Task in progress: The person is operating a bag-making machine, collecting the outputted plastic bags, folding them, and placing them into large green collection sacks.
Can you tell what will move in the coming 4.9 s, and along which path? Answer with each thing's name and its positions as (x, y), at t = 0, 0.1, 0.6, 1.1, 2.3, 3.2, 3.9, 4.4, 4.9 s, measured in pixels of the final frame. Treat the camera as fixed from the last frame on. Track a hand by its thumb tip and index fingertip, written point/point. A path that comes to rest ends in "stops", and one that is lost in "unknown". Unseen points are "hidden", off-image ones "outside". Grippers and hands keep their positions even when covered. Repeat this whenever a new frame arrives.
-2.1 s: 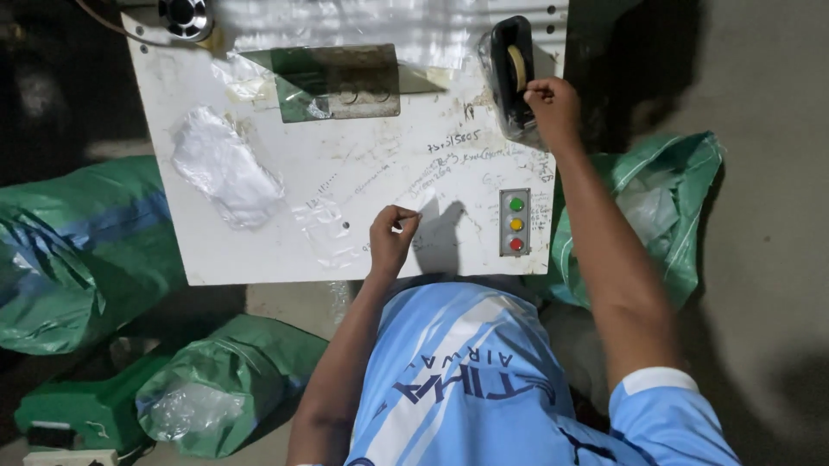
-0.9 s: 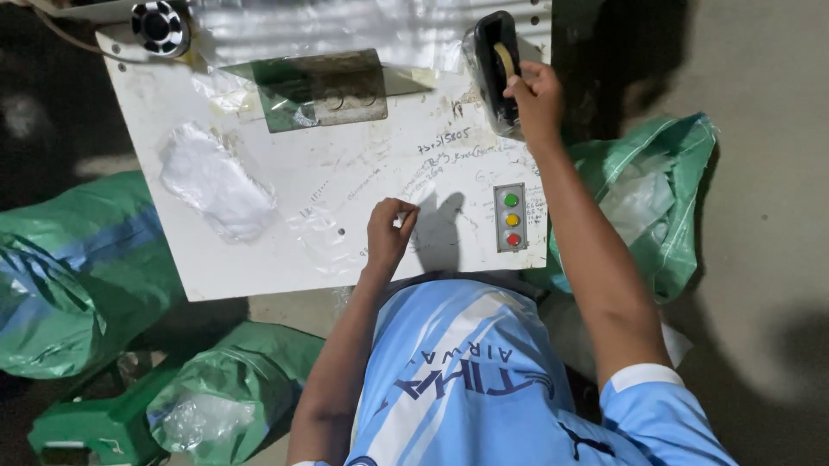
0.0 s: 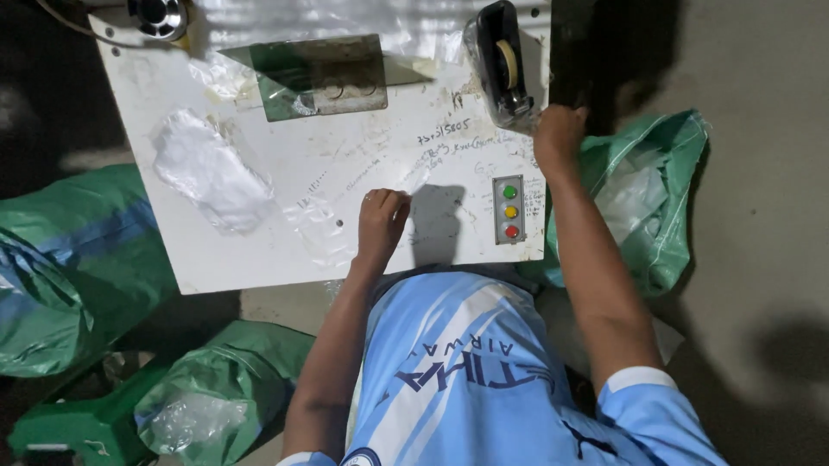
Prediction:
folded plastic bag packet: (417, 211) (422, 212) (444, 211) (621, 216) hidden hidden hidden hidden hidden
bundle of clear plastic bags: hidden hidden hidden hidden (408, 52) (450, 190) (421, 263) (409, 243) (438, 237)
bundle of clear plastic bags: hidden hidden hidden hidden (171, 41) (371, 179) stops
left hand: (406, 201)/(408, 203) (413, 203)/(412, 208) (436, 205)/(432, 203) (350, 220)/(348, 214) (186, 38)/(182, 59) (455, 194)/(445, 191) (411, 263)/(406, 292) (413, 236)/(414, 238) (260, 200)/(258, 204)
right hand: (540, 122)/(542, 132) (520, 146)/(525, 131) (440, 198)/(460, 197) (624, 231)/(640, 214) (420, 82)/(429, 56) (491, 177)/(471, 187) (425, 269)/(428, 231) (396, 258)/(401, 241) (427, 225)/(427, 219)

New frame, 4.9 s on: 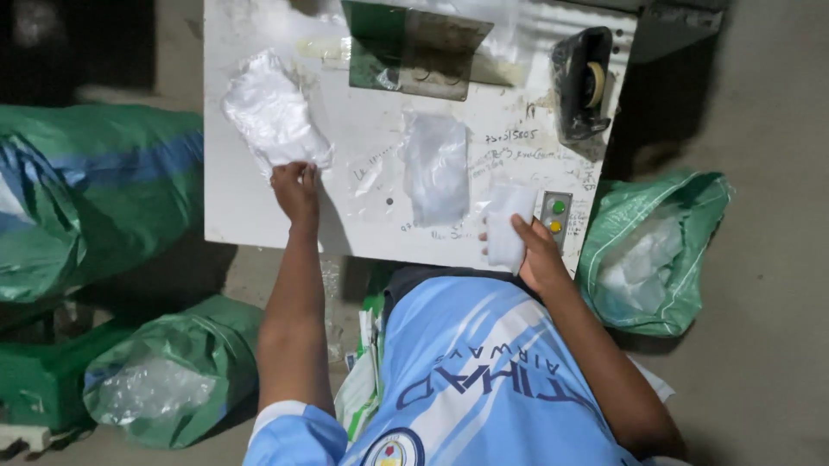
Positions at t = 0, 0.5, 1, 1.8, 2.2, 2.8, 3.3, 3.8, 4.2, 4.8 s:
bundle of clear plastic bags: (508, 225) (492, 233) (495, 227) (475, 215) (435, 222) (444, 245) (469, 231) (482, 239) (478, 241) (482, 254)
clear plastic wrapper bag: hidden hidden (296, 139) (319, 159) (409, 224) (436, 232) (463, 225) (480, 238) (476, 240) (480, 254)
left hand: (311, 164)/(307, 169) (329, 158)/(310, 155) (314, 154)/(311, 159) (343, 164)/(337, 166) (411, 210)/(413, 212) (433, 196)/(434, 203) (491, 220)/(487, 222) (477, 261)/(481, 239) (466, 226)/(473, 204) (471, 245)/(467, 236)
right hand: (505, 210)/(497, 208) (488, 224)/(487, 223) (492, 216)/(491, 215) (468, 212)/(471, 202) (425, 220)/(429, 210) (452, 238)/(447, 232) (484, 248)/(476, 247) (492, 229)/(493, 223) (479, 248)/(476, 221) (487, 241)/(489, 234)

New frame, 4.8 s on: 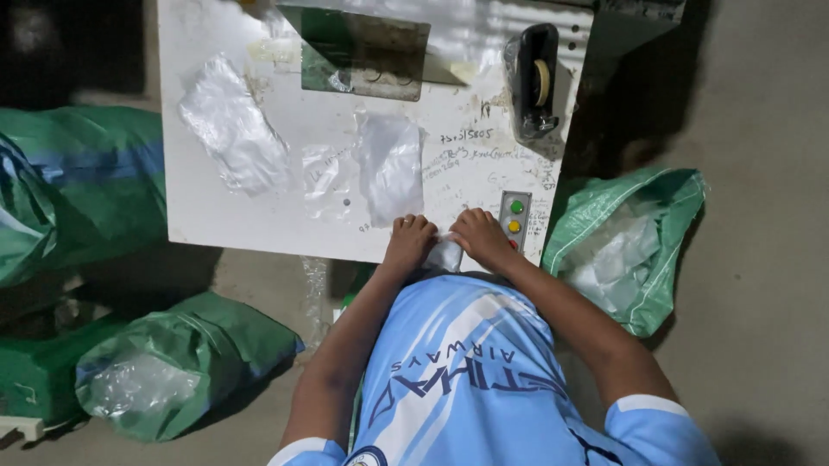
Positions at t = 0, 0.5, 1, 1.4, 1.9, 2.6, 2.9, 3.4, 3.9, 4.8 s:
bundle of clear plastic bags: (443, 251) (446, 253) (454, 225) (462, 229) (468, 225) (483, 157) stops
bundle of clear plastic bags: (391, 167) (391, 167) (391, 167) (391, 167) (391, 167) (391, 167) (391, 163) (408, 198) (425, 244) (423, 192)
left hand: (436, 242)/(431, 233) (439, 239)/(433, 233) (447, 214)/(449, 216) (454, 217)/(456, 216) (458, 217)/(458, 213) (352, 184)/(334, 177) (399, 162)/(361, 157) (426, 220)/(406, 218) (401, 205)/(391, 217) (268, 156)/(263, 162)
right hand: (449, 238)/(453, 231) (451, 236)/(450, 229) (536, 101)/(541, 114) (558, 141)/(558, 147) (468, 197)/(477, 216) (438, 199)/(445, 169) (407, 246)/(397, 205) (431, 237)/(430, 211) (428, 250)/(433, 246) (414, 208)/(429, 201)

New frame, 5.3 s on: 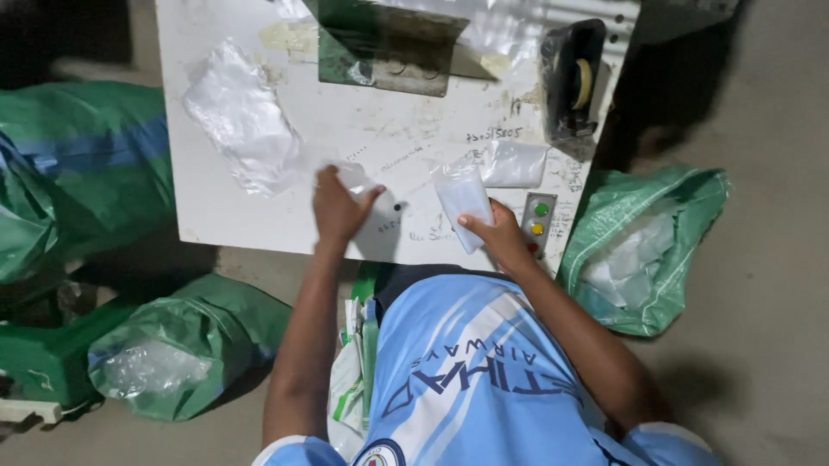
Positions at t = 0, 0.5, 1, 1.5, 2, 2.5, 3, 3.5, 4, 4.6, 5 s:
bundle of clear plastic bags: (465, 206) (459, 223) (453, 230) (447, 228) (470, 212) (455, 240) (435, 223) (449, 227) (444, 235) (448, 252) (449, 255)
clear plastic wrapper bag: (347, 180) (424, 235) (426, 243) (417, 225) (431, 201) (450, 235) (425, 216) (448, 226) (443, 234) (447, 251) (448, 253)
left hand: (381, 188)/(335, 166) (433, 218)/(430, 226) (418, 240)/(413, 249) (414, 216)/(416, 220) (409, 185)/(421, 192) (454, 200)/(446, 208) (473, 213)/(466, 216) (438, 226)/(436, 216) (433, 225)/(430, 222) (436, 241)/(433, 232) (436, 237)/(427, 233)
right hand: (454, 218)/(466, 211) (449, 237)/(454, 225) (452, 234)/(455, 217) (443, 242)/(445, 224) (465, 218)/(473, 211) (445, 240)/(449, 222) (454, 225)/(446, 221) (457, 211)/(449, 204) (449, 245)/(452, 204) (450, 241)/(454, 234) (453, 240)/(455, 230)

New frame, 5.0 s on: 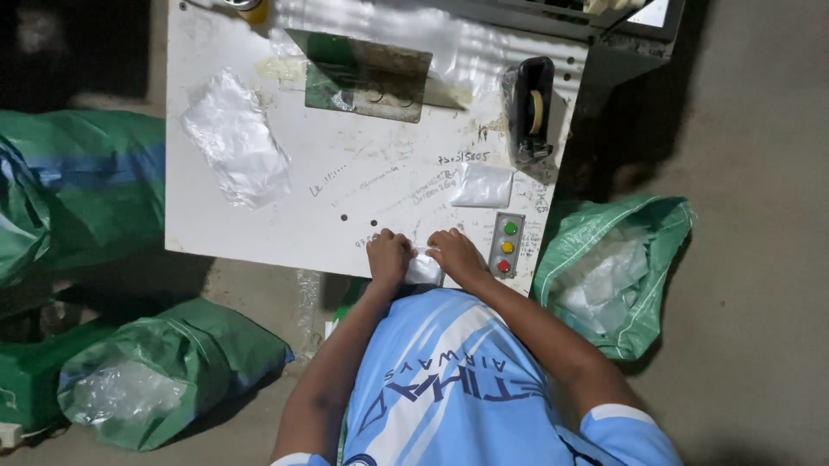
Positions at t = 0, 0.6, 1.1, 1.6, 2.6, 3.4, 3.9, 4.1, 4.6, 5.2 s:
bundle of clear plastic bags: (483, 185) (483, 185) (483, 185) (483, 185) (478, 188) (601, 274) hidden hidden hidden hidden
bundle of clear plastic bags: (424, 267) (410, 242) (420, 250) (433, 246) (477, 178) (600, 268) hidden hidden hidden hidden
left hand: (414, 252)/(405, 248) (401, 223)/(384, 200) (410, 237)/(411, 239) (420, 237)/(419, 236) (404, 238)/(396, 232) (408, 248)/(401, 240) (404, 248)/(398, 239) (405, 248)/(400, 240) (288, 71)/(293, 79) (274, 42)/(268, 46)
right hand: (428, 253)/(430, 244) (536, 126)/(544, 137) (526, 176)/(531, 182) (430, 224)/(440, 240) (485, 192)/(487, 183) (583, 287)/(598, 287) (430, 256)/(444, 273) (432, 256)/(441, 271) (475, 128)/(507, 126) (468, 103)/(481, 84)

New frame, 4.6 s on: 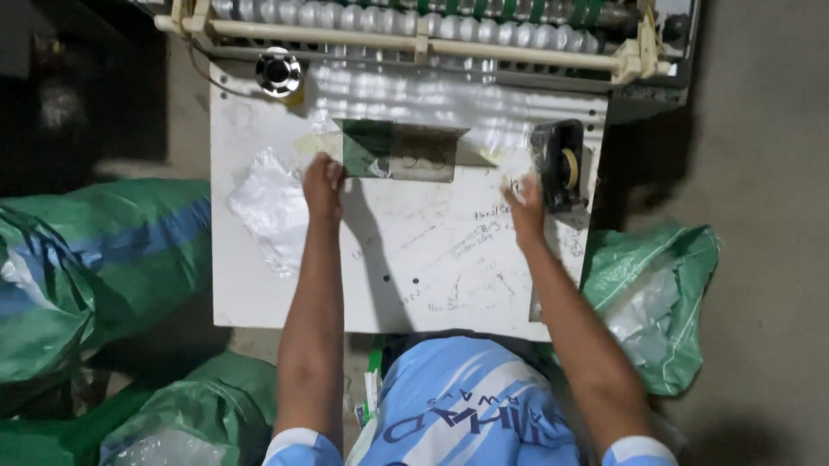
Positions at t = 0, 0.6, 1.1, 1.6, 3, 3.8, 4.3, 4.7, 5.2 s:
bundle of clear plastic bags: hidden (476, 133) (509, 240) (505, 257) (459, 312) (489, 289) (488, 289) (438, 303) (461, 291)
bundle of clear plastic bags: hidden (308, 108) (428, 259) (425, 267) stops
clear plastic wrapper bag: hidden hidden hidden hidden hidden (293, 215) (312, 240) (403, 277) (424, 274)
left hand: (324, 154)/(329, 162) (305, 125)/(298, 127) (414, 238)/(402, 224) (499, 278)/(492, 267) (461, 305)/(466, 306) (319, 229)/(299, 224) (335, 251)/(334, 249) (410, 272)/(410, 273) (433, 275)/(428, 280)
right hand: (501, 184)/(530, 177) (489, 159)/(501, 140) (501, 257)/(511, 261) (543, 272)/(523, 280) (452, 320)/(452, 296) (476, 305)/(487, 280) (481, 284)/(486, 276) (427, 302)/(434, 297) (454, 297)/(458, 283)

